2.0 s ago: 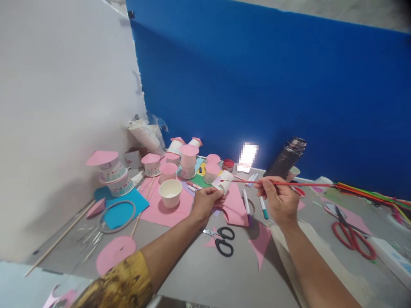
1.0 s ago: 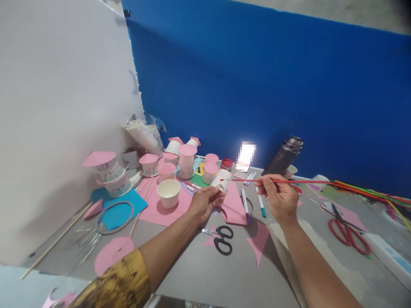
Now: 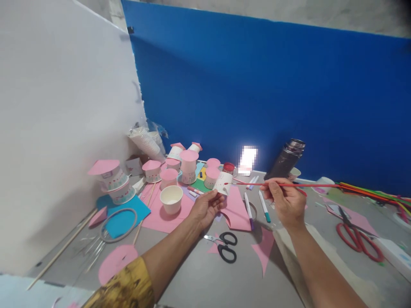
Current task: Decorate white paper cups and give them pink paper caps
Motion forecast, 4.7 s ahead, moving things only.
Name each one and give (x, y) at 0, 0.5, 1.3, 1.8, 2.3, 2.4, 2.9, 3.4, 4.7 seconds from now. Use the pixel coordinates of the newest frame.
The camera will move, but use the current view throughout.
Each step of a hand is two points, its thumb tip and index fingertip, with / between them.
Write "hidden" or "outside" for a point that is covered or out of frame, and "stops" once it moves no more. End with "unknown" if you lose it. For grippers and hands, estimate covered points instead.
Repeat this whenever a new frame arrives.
small decorated white paper cup: (223, 183) (221, 181) (220, 180) (219, 180) (218, 180) (217, 180) (217, 181) (216, 183) (214, 192)
right hand: (270, 181)/(266, 184) (271, 182)/(267, 183) (275, 181)/(270, 183) (278, 180)/(272, 182) (279, 181)/(272, 183) (282, 180)/(275, 182) stops

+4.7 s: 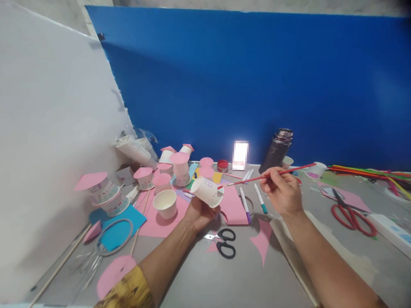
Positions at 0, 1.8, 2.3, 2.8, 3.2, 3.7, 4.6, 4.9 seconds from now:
small decorated white paper cup: (207, 192) (207, 198) (207, 198) (207, 198) (209, 191) (220, 185) (218, 190) (216, 190)
long red paintbrush: (267, 176) (270, 176) (268, 177) (271, 176) (280, 170) (288, 170) (249, 139) (230, 141)
right hand: (271, 170)/(265, 176) (276, 168)/(269, 175) (271, 171)/(264, 176) (275, 168)/(268, 175) (285, 163)/(279, 169) (284, 162)/(281, 168) (244, 141)/(243, 148) (225, 143)/(228, 142)

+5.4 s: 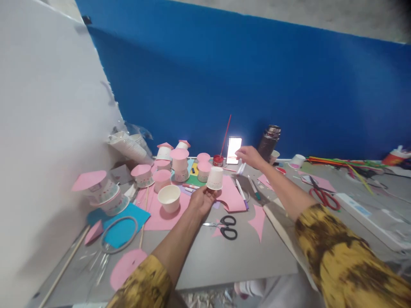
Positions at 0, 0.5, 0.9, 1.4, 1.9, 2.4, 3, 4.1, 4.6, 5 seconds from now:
small decorated white paper cup: (215, 178) (216, 183) (220, 211) (206, 204) stops
pink paper sheet with round cutouts: (232, 195) (232, 195) (232, 195) (232, 195) (232, 195) (232, 195) (232, 195) (232, 185) (268, 215) (282, 232)
plain white paper cup: (170, 198) (170, 198) (170, 198) (170, 198) (170, 198) (170, 198) (170, 198) (170, 198) (170, 198) (159, 193)
left hand: (209, 185)/(207, 182) (212, 187)/(213, 182) (217, 200)/(216, 201) (194, 196)/(197, 198) (199, 273)/(204, 282) (190, 284)/(197, 293) (176, 267)/(184, 269) (185, 272)/(191, 281) (171, 222)/(151, 205) (169, 196)/(150, 177)
right hand: (236, 153)/(236, 158) (270, 198)/(268, 204) (284, 214)/(282, 218) (288, 226)/(283, 226) (288, 225)/(284, 225) (287, 227)/(287, 227) (252, 211)/(251, 210) (241, 191)/(243, 186) (279, 224)/(279, 229) (295, 238)/(292, 244)

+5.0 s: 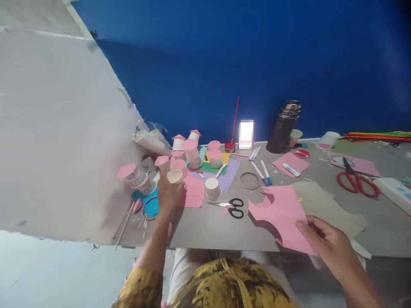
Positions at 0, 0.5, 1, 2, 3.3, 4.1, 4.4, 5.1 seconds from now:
small decorated white paper cup: (213, 188) (212, 187) (211, 178) stops
pink paper sheet with round cutouts: (284, 216) (275, 211) (282, 212) (251, 213) (240, 197) stops
plain white paper cup: (175, 179) (179, 178) (179, 178) (179, 178) (179, 178) (179, 176) (186, 179) (260, 201)
black-handled scissors: (231, 206) (231, 206) (236, 206) (205, 208) stops
left hand: (183, 181)/(167, 166) (218, 190)/(205, 167) (238, 218)/(245, 209) (247, 234)/(248, 229) (211, 184)/(206, 173) (185, 180)/(181, 176) (179, 185)/(175, 185) (228, 220)/(232, 222)
right hand: (298, 222)/(296, 227) (288, 217)/(284, 218) (294, 217)/(292, 210) (263, 189)/(258, 186) (269, 222)/(263, 219) (267, 223)/(262, 222) (267, 222)/(262, 221) (261, 205)/(265, 192)

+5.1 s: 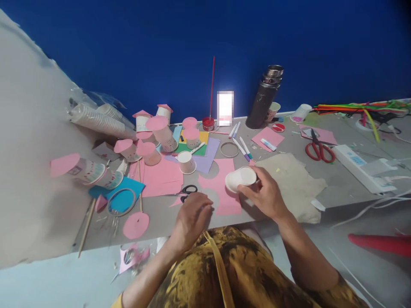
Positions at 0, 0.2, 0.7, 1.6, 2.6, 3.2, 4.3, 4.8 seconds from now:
plain white paper cup: (240, 180) (230, 182) (226, 180) (208, 186) (161, 163) stops
large grey ring: (122, 201) (122, 201) (122, 201) (122, 201) (120, 200) (201, 188) (215, 199) (232, 189)
blue paper sheet: (119, 195) (119, 195) (119, 195) (119, 195) (118, 194) (194, 172) (202, 179) (164, 193)
left hand: (208, 204)/(213, 205) (217, 218)/(223, 208) (217, 217)/(223, 207) (209, 191)/(201, 169) (124, 210)/(126, 212) (196, 203)/(202, 205) (184, 179)/(184, 185) unknown
right hand: (241, 184)/(245, 170) (228, 187)/(230, 174) (230, 186)/(231, 169) (241, 211)/(236, 211) (239, 212)/(235, 212) (239, 210)/(235, 210) (219, 194)/(218, 195) (235, 186)/(236, 185)

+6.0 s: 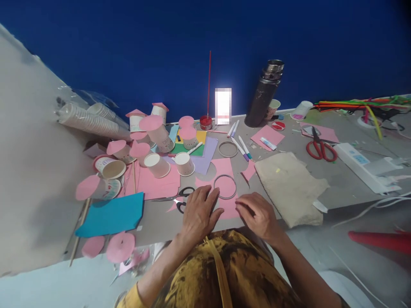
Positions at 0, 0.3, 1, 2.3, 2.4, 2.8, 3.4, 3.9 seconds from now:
left hand: (221, 207)/(219, 189) (223, 214)/(225, 202) (224, 216)/(226, 204) (219, 212)/(220, 205) (211, 207)/(214, 206) (213, 207)/(216, 210) (223, 198)/(215, 180) (222, 196)/(219, 187)

